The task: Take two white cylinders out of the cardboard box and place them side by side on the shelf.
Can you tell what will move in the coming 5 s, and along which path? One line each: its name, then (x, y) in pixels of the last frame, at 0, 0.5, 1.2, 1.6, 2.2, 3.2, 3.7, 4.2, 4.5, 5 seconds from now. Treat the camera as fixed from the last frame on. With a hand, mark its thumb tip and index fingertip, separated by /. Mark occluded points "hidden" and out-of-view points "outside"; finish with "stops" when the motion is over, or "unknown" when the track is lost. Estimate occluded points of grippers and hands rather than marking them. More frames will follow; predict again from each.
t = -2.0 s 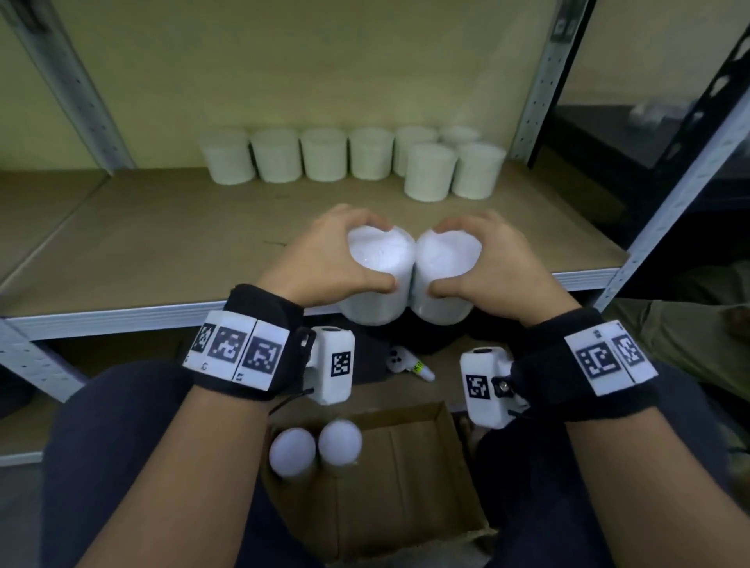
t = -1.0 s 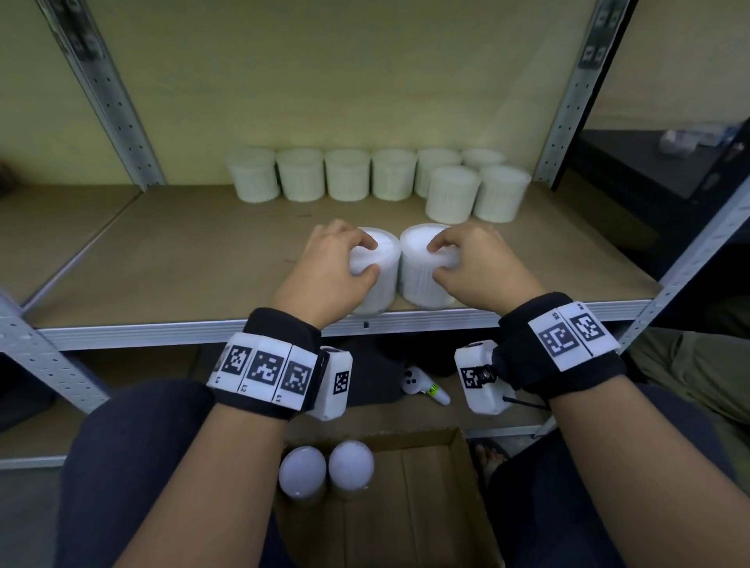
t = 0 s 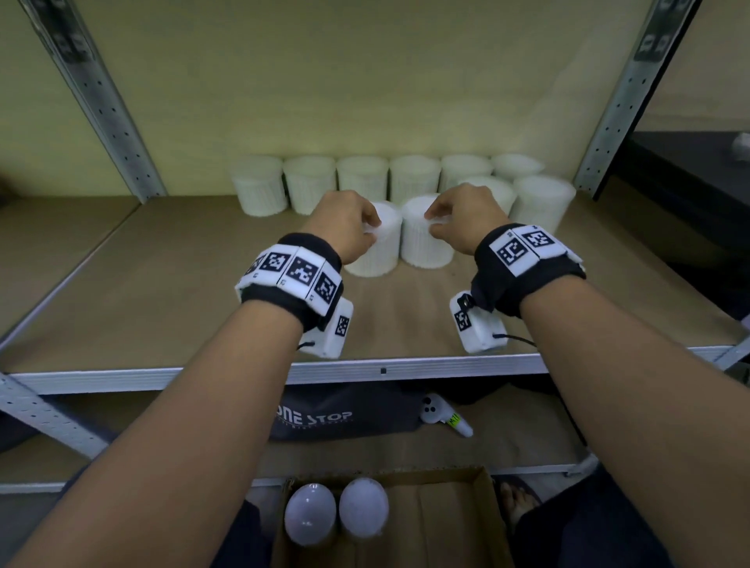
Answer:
white cylindrical tub: (375, 239) (373, 215) (369, 207) stops
white cylindrical tub: (427, 232) (419, 211) stops
white cylindrical tub: (311, 515) (311, 515) (311, 515) (311, 515) (311, 515) (325, 511) (323, 510) (325, 475) (315, 467) (289, 450)
white cylindrical tub: (363, 508) (363, 508) (363, 508) (363, 508) (363, 508) (348, 508) (349, 503) (354, 472) (358, 454) (375, 420)
left hand: (374, 226)/(377, 213) (368, 200)/(374, 192) (365, 251)/(358, 217) (329, 347)/(323, 318) (299, 487)/(303, 460) (321, 525)/(326, 486) (325, 535)/(322, 486) (326, 518)/(324, 443) (319, 509)/(317, 424) (310, 462)/(303, 360)
right hand: (435, 222)/(430, 212) (424, 200)/(421, 193) (405, 235)/(411, 218) (369, 337)/(365, 323) (347, 470)/(343, 457) (350, 533)/(347, 494) (355, 531)/(345, 488) (359, 500)/(349, 448) (356, 496)/(343, 419) (365, 446)/(347, 350)

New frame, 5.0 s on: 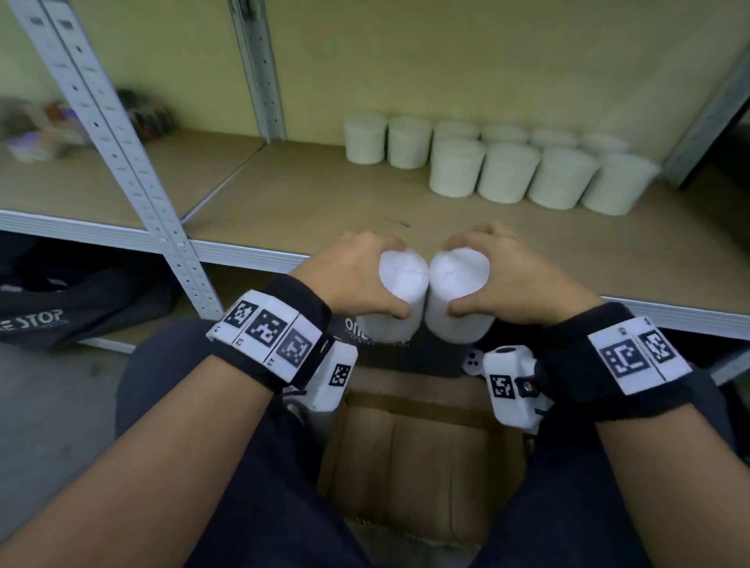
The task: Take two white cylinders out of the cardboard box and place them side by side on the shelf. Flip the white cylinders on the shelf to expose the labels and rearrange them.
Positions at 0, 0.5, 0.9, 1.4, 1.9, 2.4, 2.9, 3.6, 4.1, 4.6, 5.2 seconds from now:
white cylindrical tub: (396, 295) (420, 239) (418, 238) (409, 231) (372, 196) (363, 171) (364, 160) (349, 157) stops
white cylindrical tub: (457, 294) (476, 242) (479, 241) (466, 232) (419, 192) (403, 166) (401, 157) (415, 152) stops
left hand: (407, 310)/(406, 249) (439, 245)/(430, 213) (435, 236)/(431, 200) (408, 218)/(418, 205) (365, 180)/(376, 173) (351, 150)/(364, 149) (358, 142)/(367, 140) (436, 138)/(431, 121) (579, 143)/(565, 132) (588, 159)/(566, 149) (587, 159)/(566, 151)
right hand: (447, 310)/(441, 246) (461, 243)/(471, 215) (473, 244)/(479, 211) (484, 228)/(472, 217) (427, 188)/(422, 177) (411, 160)/(406, 153) (413, 148)/(404, 144) (490, 131)/(490, 122) (621, 147)/(630, 147) (622, 155)/(634, 157) (620, 156)/(633, 157)

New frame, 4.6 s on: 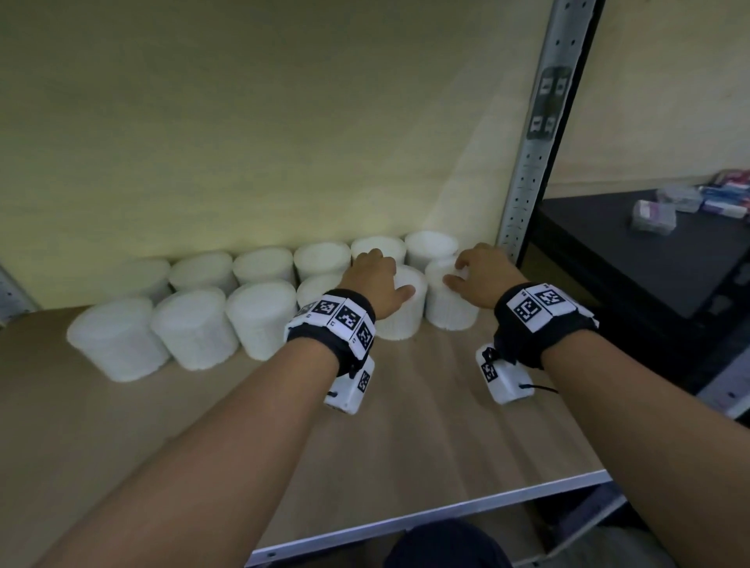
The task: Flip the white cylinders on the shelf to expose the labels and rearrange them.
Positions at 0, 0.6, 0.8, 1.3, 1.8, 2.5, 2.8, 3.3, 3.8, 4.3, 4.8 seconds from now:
left hand: (412, 286)/(390, 270) (411, 286)/(391, 272) (410, 286)/(391, 272) (411, 285)/(391, 272) (412, 286)/(392, 272) (411, 286)/(391, 272) (411, 286)/(391, 271) (411, 285)/(391, 272) (411, 286)/(391, 273) (412, 287)/(392, 273) (389, 289)/(405, 271)
right hand: (446, 273)/(460, 265) (444, 275)/(459, 266) (449, 278)/(458, 266) (440, 263)/(461, 255) (440, 275)/(455, 260) (432, 279)/(459, 264) (444, 281)/(448, 261) (445, 272)/(461, 256) (449, 283)/(454, 260) (460, 285)/(447, 263) (460, 284)/(446, 263)

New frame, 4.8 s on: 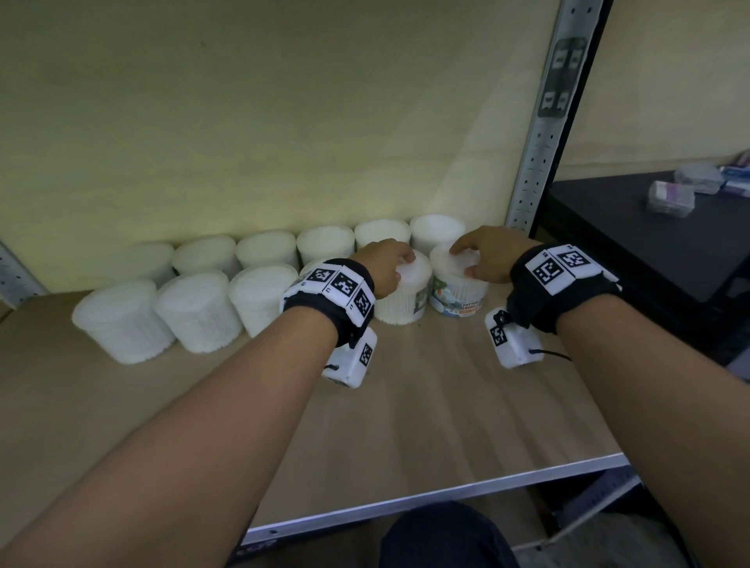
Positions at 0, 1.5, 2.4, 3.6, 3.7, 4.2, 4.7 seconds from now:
white cylindrical tub: (403, 289) (403, 290) (406, 300) (461, 407) (460, 408) (458, 415) (458, 415)
white cylindrical tub: (457, 281) (459, 282) (468, 294) (558, 411) (555, 411) (559, 422) hidden
left hand: (393, 272)/(409, 254) (416, 271)/(396, 256) (410, 289)/(410, 262) (482, 409)/(474, 361) (482, 409)/(474, 361) (394, 329)/(388, 295) (276, 287)/(274, 264)
right hand: (465, 268)/(452, 246) (469, 267)/(454, 246) (476, 282)/(463, 258) (566, 398)/(531, 353) (566, 399)/(531, 351) (476, 346)/(464, 313) (310, 271)/(323, 254)

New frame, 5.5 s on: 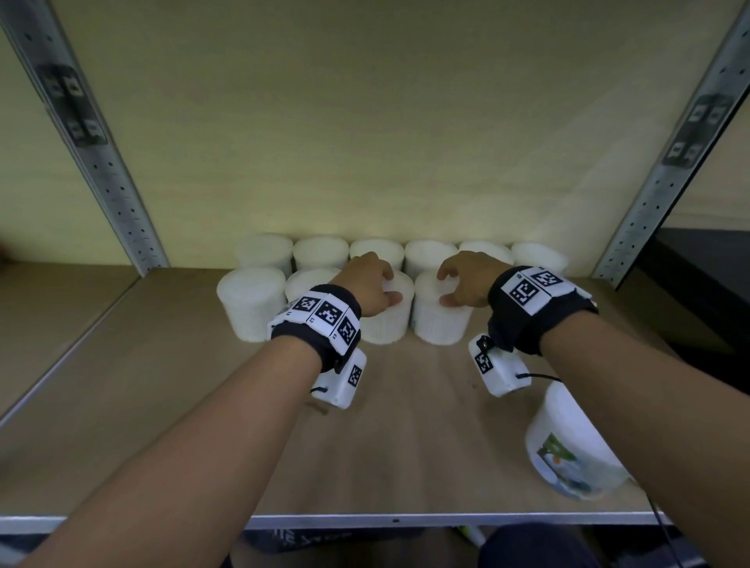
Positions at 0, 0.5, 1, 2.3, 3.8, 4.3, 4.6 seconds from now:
left hand: (400, 294)/(388, 274) (399, 294)/(388, 274) (399, 294)/(388, 274) (400, 294)/(388, 274) (402, 290)/(380, 268) (375, 295)/(400, 275) (403, 285)/(383, 265)
right hand: (439, 299)/(441, 273) (430, 286)/(446, 265) (455, 298)/(431, 281) (427, 296)/(451, 276) (445, 301)/(437, 270) stops

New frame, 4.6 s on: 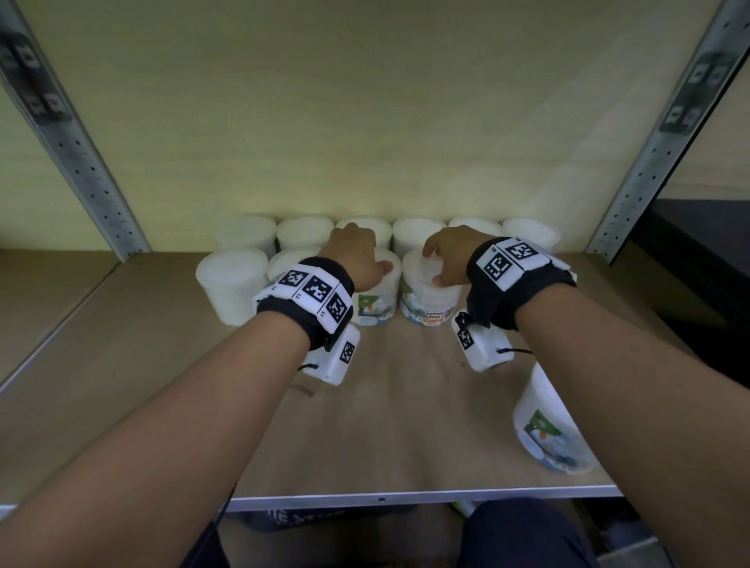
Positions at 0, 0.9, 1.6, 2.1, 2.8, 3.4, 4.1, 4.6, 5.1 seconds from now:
white cylindrical tub: (374, 292) (371, 290) (371, 308) (371, 380) (392, 423) (391, 422) (391, 416) stops
white cylindrical tub: (430, 288) (429, 288) (430, 306) (447, 369) (476, 407) (478, 407) (488, 423) stops
white cylindrical tub: (288, 262) (288, 262) (288, 262) (288, 262) (288, 262) (288, 262) (288, 262) (295, 287) (298, 289)
left hand: (388, 263)/(369, 244) (382, 266)/(372, 242) (377, 293)/(370, 265) (381, 371)/(372, 333) (410, 423)/(396, 374) (410, 422)/(396, 374) (254, 300)/(253, 274) (240, 268)/(235, 247) (246, 273)/(239, 255)
right hand: (435, 279)/(426, 248) (433, 278)/(426, 247) (437, 301)/(428, 266) (455, 379)/(442, 325) (495, 430)/(473, 369) (497, 430)/(474, 368) (336, 299)/(338, 285) (281, 271)/(296, 247) (287, 275)/(303, 250)

